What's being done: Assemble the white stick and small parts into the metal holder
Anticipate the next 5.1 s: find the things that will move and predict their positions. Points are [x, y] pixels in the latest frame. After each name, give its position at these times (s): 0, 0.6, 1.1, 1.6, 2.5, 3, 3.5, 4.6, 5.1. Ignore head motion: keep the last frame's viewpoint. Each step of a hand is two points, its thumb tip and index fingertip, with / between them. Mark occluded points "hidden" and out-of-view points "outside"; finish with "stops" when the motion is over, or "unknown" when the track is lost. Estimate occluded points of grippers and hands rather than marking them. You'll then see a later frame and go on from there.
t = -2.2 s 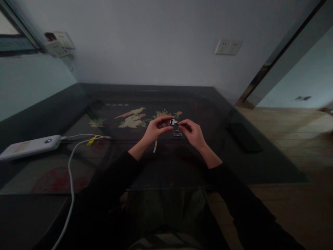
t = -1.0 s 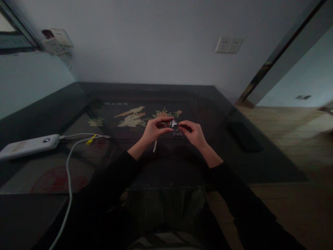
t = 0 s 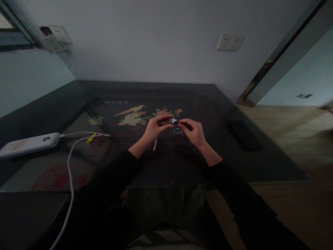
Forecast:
dark metal holder with white handle: [175, 122] [174, 122] [176, 128] [177, 129] [177, 131] [178, 130] [193, 129] stops
left hand: [174, 127]/[173, 117] [174, 126]/[172, 118] [171, 124]/[170, 118] [171, 124]/[173, 121] [171, 125]/[171, 124] [170, 123]/[172, 119] [171, 129]/[173, 129] [176, 137]/[176, 126] [174, 138]/[175, 128]
right hand: [178, 124]/[177, 124] [176, 124]/[176, 126] [175, 126]/[175, 128] [174, 126]/[174, 129] [173, 129]/[173, 130] [176, 129]/[177, 124] [193, 127]/[192, 125] stops

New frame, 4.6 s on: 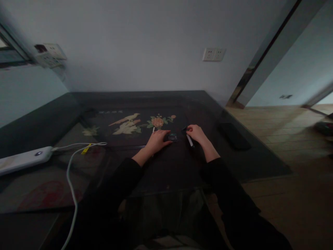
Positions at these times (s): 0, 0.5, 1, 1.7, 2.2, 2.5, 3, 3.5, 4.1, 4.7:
small thin metal part: hidden hidden hidden hidden hidden hidden [169, 138] [169, 132] stops
left hand: [171, 142]/[170, 132] [169, 144]/[169, 134] [168, 145]/[169, 136] [166, 138]/[166, 137] [166, 139]/[167, 137] [166, 139]/[167, 137] [166, 139]/[168, 138] [166, 136]/[168, 131] [170, 135]/[171, 130] [167, 130]/[172, 128]
right hand: [187, 132]/[186, 130] [186, 134]/[187, 130] [186, 133]/[187, 130] [172, 137]/[170, 137] [171, 138]/[169, 137] [171, 138]/[170, 137] [169, 138]/[169, 138] [169, 133]/[171, 135] [170, 130]/[172, 132] [170, 130]/[172, 132]

